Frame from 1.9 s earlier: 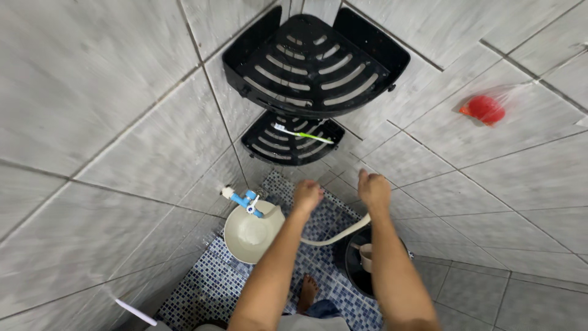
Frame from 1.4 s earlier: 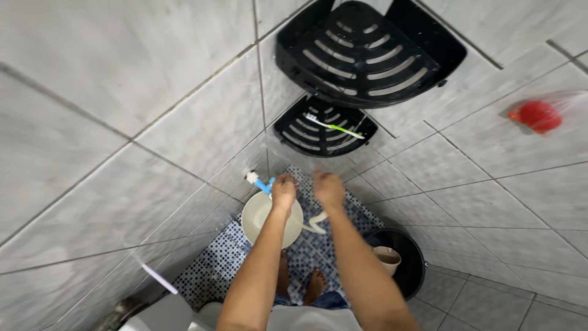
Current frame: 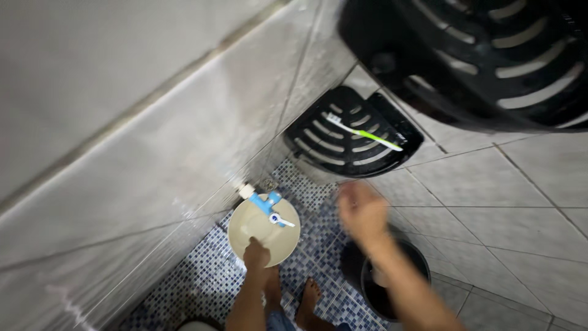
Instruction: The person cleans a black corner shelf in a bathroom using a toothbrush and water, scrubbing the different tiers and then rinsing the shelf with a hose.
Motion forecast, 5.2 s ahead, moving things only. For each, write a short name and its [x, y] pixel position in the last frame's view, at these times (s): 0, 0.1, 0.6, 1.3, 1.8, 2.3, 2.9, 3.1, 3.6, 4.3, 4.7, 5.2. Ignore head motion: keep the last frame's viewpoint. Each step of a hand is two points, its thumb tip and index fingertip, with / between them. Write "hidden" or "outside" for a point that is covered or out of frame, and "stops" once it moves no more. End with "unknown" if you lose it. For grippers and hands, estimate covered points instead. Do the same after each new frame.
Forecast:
green and white toothbrush: [363, 133] [363, 133] [402, 134] outside outside outside [566, 82] [561, 77] [510, 72] [505, 60] [499, 51] [461, 12]
left hand: [260, 244]/[253, 237] [265, 246]/[255, 230] [297, 242]/[293, 225] [539, 127]/[521, 81] [515, 129]/[504, 88] [490, 131]/[487, 86] [465, 121]/[483, 81] [465, 122]/[480, 84] [475, 117]/[484, 85] [527, 119]/[527, 82] [534, 124]/[535, 79] [536, 116]/[528, 23]
right hand: [342, 190]/[344, 187] [379, 153]/[384, 144] [417, 150]/[416, 139] outside outside outside [584, 122]/[550, 96] [582, 119]/[551, 87] [565, 58]/[534, 45] [537, 48]/[511, 49] [534, 38]/[513, 36] [499, 20]/[485, 8]

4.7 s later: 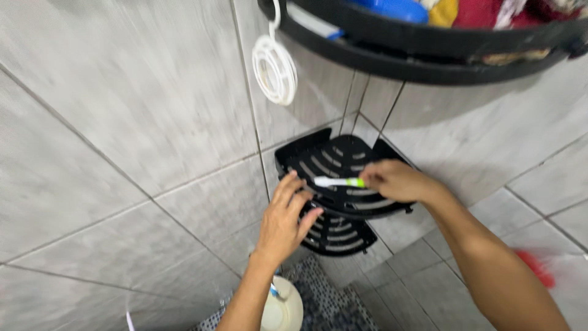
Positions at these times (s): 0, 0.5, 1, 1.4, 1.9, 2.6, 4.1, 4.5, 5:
green and white toothbrush: [356, 182] [334, 164] [369, 200] [366, 186] [372, 182] [385, 189] [388, 200] [359, 189] [370, 175]
left hand: [322, 208]/[311, 190] [318, 204]/[294, 174] [307, 199]/[301, 182] [301, 198]/[296, 182] [298, 200]/[293, 184] unknown
right hand: [361, 177]/[359, 176] [345, 169]/[341, 164] [386, 197]/[383, 194] [373, 180]/[371, 181] [380, 171]/[385, 173] [388, 183]/[395, 189] [400, 204]/[403, 202] [374, 197]/[375, 194] [371, 183]/[373, 182]

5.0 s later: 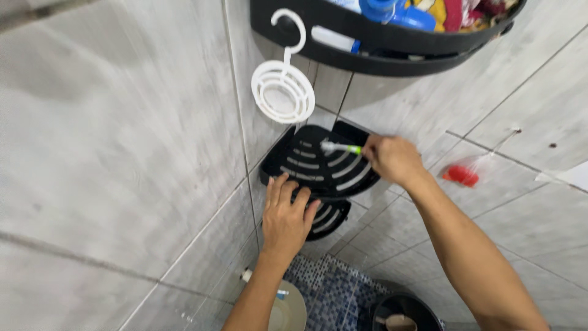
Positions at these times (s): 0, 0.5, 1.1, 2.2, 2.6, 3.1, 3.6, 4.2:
green and white toothbrush: [356, 150] [335, 159] [307, 158] hidden hidden [232, 210] [299, 190] [350, 212]
left hand: [317, 203]/[306, 191] [333, 233]/[313, 210] outside outside outside outside [313, 250]/[297, 242] [297, 231]/[284, 234]
right hand: [362, 156]/[363, 155] [348, 167]/[346, 160] [321, 159]/[316, 144] outside outside [298, 329]/[297, 326] [307, 189]/[301, 185] [359, 221]/[354, 216]

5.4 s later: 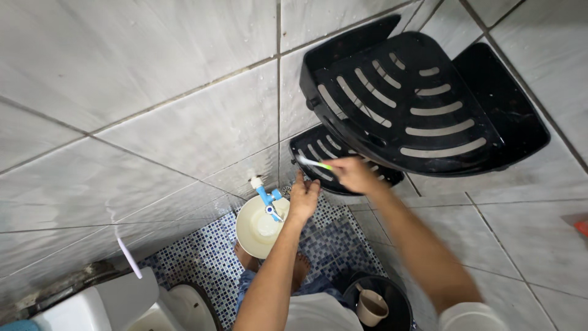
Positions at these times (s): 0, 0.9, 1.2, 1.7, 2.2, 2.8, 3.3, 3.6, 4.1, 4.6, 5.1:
green and white toothbrush: [328, 166] [360, 180] [368, 174] [356, 165] [344, 163] [335, 166] [319, 166] [318, 161] [330, 161] [345, 169] [362, 179]
left hand: [316, 183]/[298, 172] [315, 182]/[297, 168] [315, 180]/[296, 168] [314, 181]/[292, 169] [313, 180]/[295, 167] [300, 175]/[295, 167] [295, 179]/[302, 165] [296, 176]/[303, 166] [295, 175]/[292, 165] [296, 175]/[294, 164] [306, 174]/[299, 165]
right hand: [330, 170]/[324, 165] [363, 177]/[357, 174] [373, 173]/[365, 170] [359, 167]/[354, 162] [343, 171]/[337, 170] [326, 160]/[327, 154] [319, 155]/[320, 150] [322, 147]/[321, 144] [330, 159]/[328, 152] [349, 146]/[345, 143] [357, 187]/[358, 188]

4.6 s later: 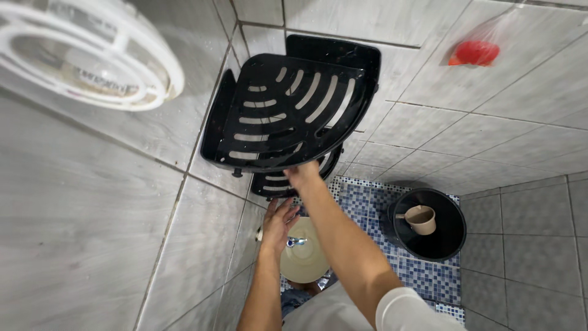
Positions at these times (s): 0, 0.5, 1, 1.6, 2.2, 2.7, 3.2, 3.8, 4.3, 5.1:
green and white toothbrush: [311, 170] [326, 165] [318, 161] [308, 156] [333, 147] [331, 150] [333, 152] [335, 154] hidden hidden
left hand: [285, 206]/[276, 199] [290, 198]/[281, 196] [294, 192]/[281, 193] [297, 192]/[284, 195] [297, 191]/[284, 192] [306, 193]/[278, 198] [306, 193]/[281, 195] [306, 193]/[281, 194] [307, 194]/[282, 193] [312, 201]/[284, 193]
right hand: [297, 150]/[293, 150] [330, 171]/[332, 170] [301, 140]/[292, 135] [278, 125]/[273, 122] [335, 150]/[333, 148] [340, 149]/[337, 145] [335, 138]/[337, 139] [346, 149]/[342, 144] [344, 135]/[342, 132] [337, 142]/[329, 136]

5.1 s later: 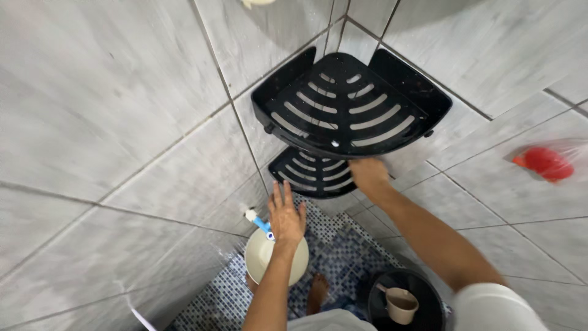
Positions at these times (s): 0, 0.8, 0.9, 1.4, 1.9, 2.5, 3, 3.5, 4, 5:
green and white toothbrush: hidden [362, 165] [365, 167] [383, 176] [385, 179] [390, 200] [268, 181] [339, 215] [388, 189] [378, 189]
left hand: [304, 205]/[284, 182] [301, 208]/[280, 181] [301, 210]/[281, 182] [300, 210]/[282, 181] [300, 211]/[281, 180] [292, 210]/[281, 180] [263, 220]/[258, 204] [279, 197]/[269, 188] [297, 191]/[275, 183] [299, 186]/[275, 179]
right hand: [357, 170]/[354, 161] [370, 174]/[367, 166] [374, 177]/[373, 168] [393, 188]/[392, 176] [389, 187]/[391, 186] [390, 209]/[398, 204] [269, 185]/[265, 184] [339, 227]/[336, 229] [388, 200]/[389, 202] [391, 200]/[391, 199]

